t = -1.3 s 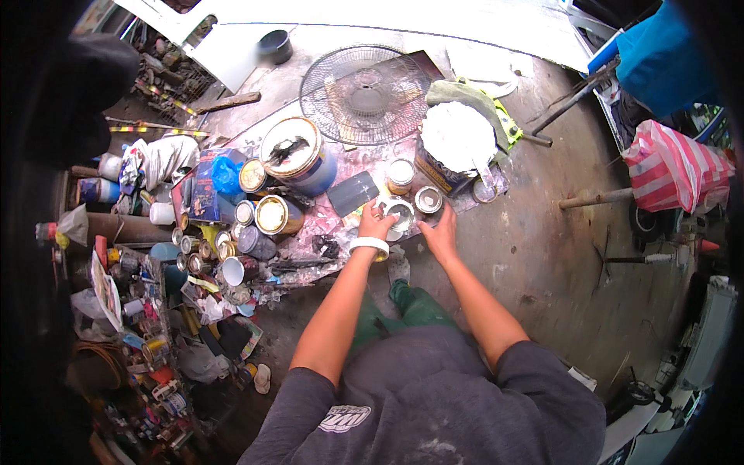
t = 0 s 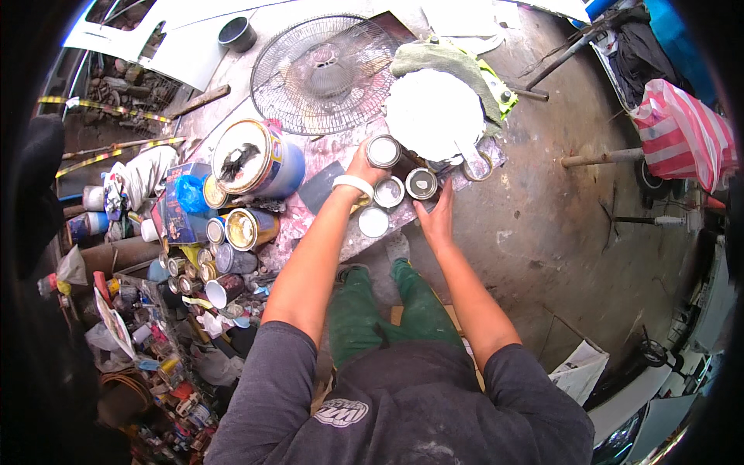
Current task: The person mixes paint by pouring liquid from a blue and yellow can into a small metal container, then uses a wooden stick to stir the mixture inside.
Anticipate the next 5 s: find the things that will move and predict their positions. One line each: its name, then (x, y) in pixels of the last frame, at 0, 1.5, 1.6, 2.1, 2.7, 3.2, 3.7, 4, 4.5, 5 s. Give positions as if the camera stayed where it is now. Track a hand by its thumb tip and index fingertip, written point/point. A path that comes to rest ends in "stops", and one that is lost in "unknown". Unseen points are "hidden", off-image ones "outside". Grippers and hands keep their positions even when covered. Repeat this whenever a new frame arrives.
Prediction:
small yellow-labelled metal can: hidden hidden hidden hidden (259, 377) (268, 379) (274, 386) (277, 382) (268, 401) (272, 421)
blue and yellow can: hidden hidden hidden (265, 367) (265, 367) (265, 367) (265, 367) (263, 368) (263, 375) (253, 380)
round silver can lid: hidden hidden hidden hidden (262, 361) (262, 361) (262, 361) (260, 362) (263, 370) (257, 377)
small round metal lid: hidden hidden hidden hidden (258, 378) (264, 384) (272, 391) (275, 387) (265, 404) (277, 416)
left hand: (388, 172)/(374, 137) (338, 348)/(343, 350) (335, 351)/(342, 353) (321, 378)/(334, 370) (282, 379)/(292, 375) (273, 373)/(280, 374) (273, 379)/(279, 386) (277, 377)/(281, 386) (268, 395)/(268, 400) (282, 420)/(261, 415)
right hand: (416, 202)/(449, 176) (332, 332)/(343, 319) (328, 329)/(338, 315) (281, 368)/(281, 354) (269, 368)/(266, 369) (267, 375)/(263, 381) (274, 390)/(271, 387) (266, 362)/(264, 372) (269, 373)/(255, 376) (270, 388)/(242, 372)

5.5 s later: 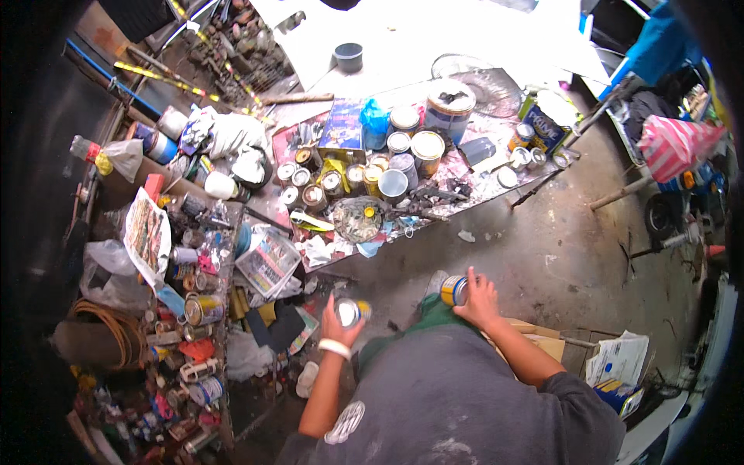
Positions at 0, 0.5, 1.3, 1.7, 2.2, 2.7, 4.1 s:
small yellow-labelled metal can: (351, 312) (339, 220) (457, 157) (456, 165) (460, 154) (462, 147) (462, 147)
blue and yellow can: (456, 291) (424, 246) (485, 167) (473, 155) stops
long flat metal blade: hidden hidden hidden hidden hidden (573, 104) (500, 200)
round silver can lid: (464, 291) (434, 246) (484, 168) (473, 156) stops
small round metal lid: (346, 313) (336, 222) (455, 159) (454, 167) (457, 155) (461, 147) (461, 147)
left hand: (361, 322)/(327, 296) (348, 234)/(325, 201) (459, 175)/(444, 145) (455, 183)/(440, 154) (459, 180)/(443, 150) (479, 172)/(470, 141) (479, 168)/(477, 143)
right hand: (457, 309)/(470, 268) (437, 268)/(440, 218) (487, 184)/(483, 147) (476, 172)/(467, 135) (565, 143)/(561, 148) (594, 119)/(593, 119) (485, 167)/(482, 172)

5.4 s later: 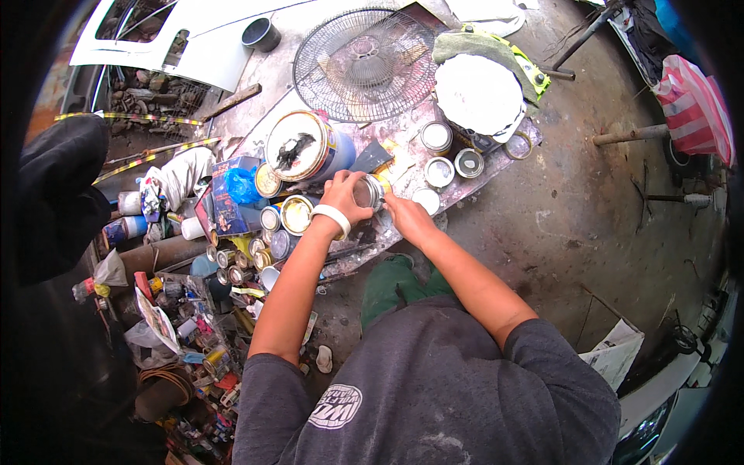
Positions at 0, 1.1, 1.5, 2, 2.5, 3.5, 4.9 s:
small yellow-labelled metal can: (324, 222) (324, 222) (324, 222) (324, 222) (329, 221) (342, 230) (347, 230)
long flat metal blade: (393, 206) (389, 203) (389, 199) (393, 201) (391, 222) (361, 278) (362, 233)
round silver can lid: (365, 192) (368, 191) (360, 191) (288, 150) stops
small round metal lid: (324, 221) (324, 221) (324, 221) (324, 221) (329, 219) (341, 230) (346, 233)
left hand: (369, 211)/(362, 173) (375, 212)/(374, 174) (371, 203)/(355, 168) (249, 164)/(281, 151) (332, 227)/(318, 203) (337, 238)/(347, 210) (344, 239)/(347, 214)
right hand: (387, 206)/(390, 203) (390, 203)/(394, 200) (390, 202)/(394, 198) (394, 205)/(399, 202) (388, 223)/(395, 225) (356, 234)/(354, 240) (357, 236)/(363, 233)

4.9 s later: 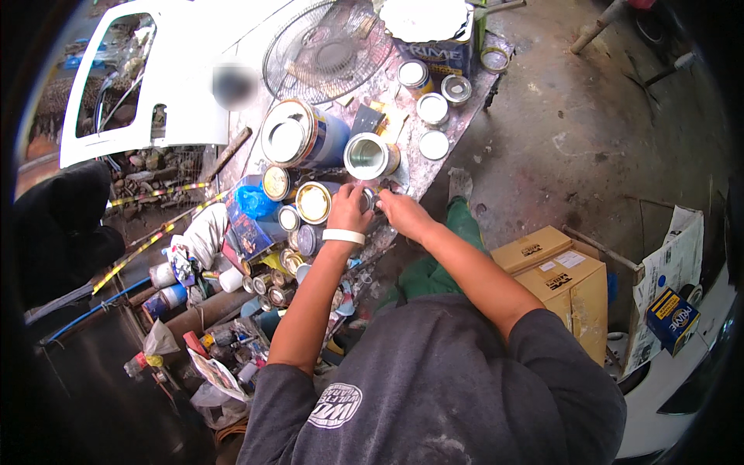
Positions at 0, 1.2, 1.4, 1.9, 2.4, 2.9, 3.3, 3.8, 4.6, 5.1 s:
long flat metal blade: (384, 199) (411, 247) (407, 248) (413, 252) (381, 208) (380, 198) (372, 194) (375, 193) (376, 191) (388, 197)
small round metal lid: (365, 199) (363, 201) (361, 199) (365, 204) (367, 206) (349, 194) (340, 191) (341, 192) (321, 191) (316, 200)
left hand: (369, 213)/(361, 185) (363, 214)/(358, 185) (365, 213)/(353, 187) (369, 221)/(364, 192) (369, 219)/(365, 194) (350, 200)/(351, 183) (343, 191)/(345, 180) (337, 186)/(341, 180) (295, 191)/(308, 187) (298, 189)/(308, 200)
right hand: (380, 202)/(385, 199) (382, 203)/(385, 209) (379, 203)/(382, 209) (379, 209)/(381, 211) (381, 210)/(388, 207) (380, 199)/(376, 191) (375, 194)/(369, 186) (378, 191)/(372, 188) (376, 193)/(372, 190) (395, 192)/(402, 190)

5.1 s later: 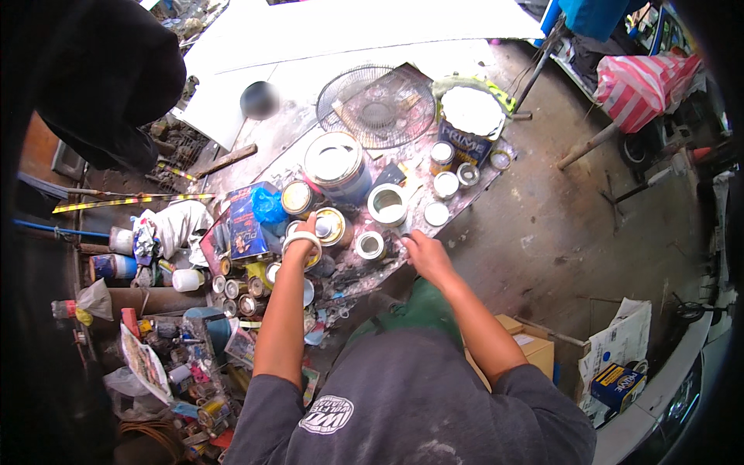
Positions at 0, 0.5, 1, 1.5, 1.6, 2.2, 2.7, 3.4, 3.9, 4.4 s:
blue and yellow can: (387, 206) (387, 206) (387, 206) (389, 206) (388, 207) (389, 199) (407, 194) (450, 274) (466, 287) (467, 293)
long flat metal blade: (406, 237) (514, 116) (504, 121) (498, 120) stops
spray gun with white cup: (310, 289) (310, 289) (312, 289) (307, 309) (307, 316) (337, 326) (337, 316) (385, 289) (415, 292) (420, 291)
left hand: (314, 210)/(314, 225) (375, 325)/(362, 306) (323, 293)/(331, 298) (332, 314)/(332, 314) (335, 323)/(334, 323) (364, 347)/(351, 346) (355, 337)/(338, 325) (376, 319)/(354, 288) (401, 318)/(383, 283) (407, 315)/(387, 278)
right hand: (408, 237)/(411, 238) (526, 120)/(525, 119) (518, 131)/(527, 129) (405, 230)/(395, 190) (401, 232)/(392, 188) (397, 231)/(395, 180) (408, 228)/(426, 166) (448, 294)/(479, 238) (472, 302)/(491, 252) (483, 299)/(487, 263)

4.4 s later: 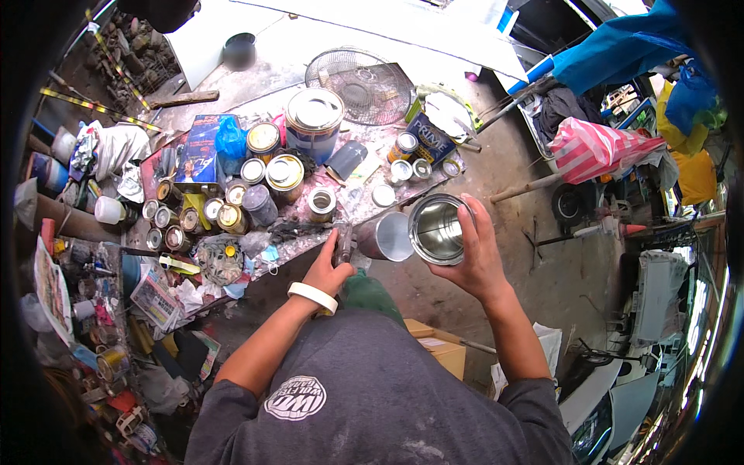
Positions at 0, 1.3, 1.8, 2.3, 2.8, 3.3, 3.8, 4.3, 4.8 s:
blue and yellow can: (442, 229) (444, 230) (446, 231) (446, 231) (445, 233) (444, 233) (448, 222) (407, 188) (336, 176)
spray gun with white cup: (380, 237) (383, 237) (384, 238) (385, 239) (386, 239) (386, 239) (383, 231) (338, 223) (253, 271)
left hand: (352, 270)/(334, 234) (356, 271)/(337, 234) (357, 272)/(339, 235) (358, 273)/(339, 236) (358, 273)/(340, 238) (357, 272)/(339, 237) (353, 265)/(338, 231) (324, 261)/(313, 228) (280, 302)/(265, 280)
right hand: (436, 258)/(462, 206) (441, 261)/(455, 210) (443, 261)/(455, 211) (443, 262)/(455, 213) (445, 261)/(452, 214) (442, 262)/(450, 213) (434, 250)/(478, 194) (394, 210)/(438, 170) (335, 193)/(349, 153)

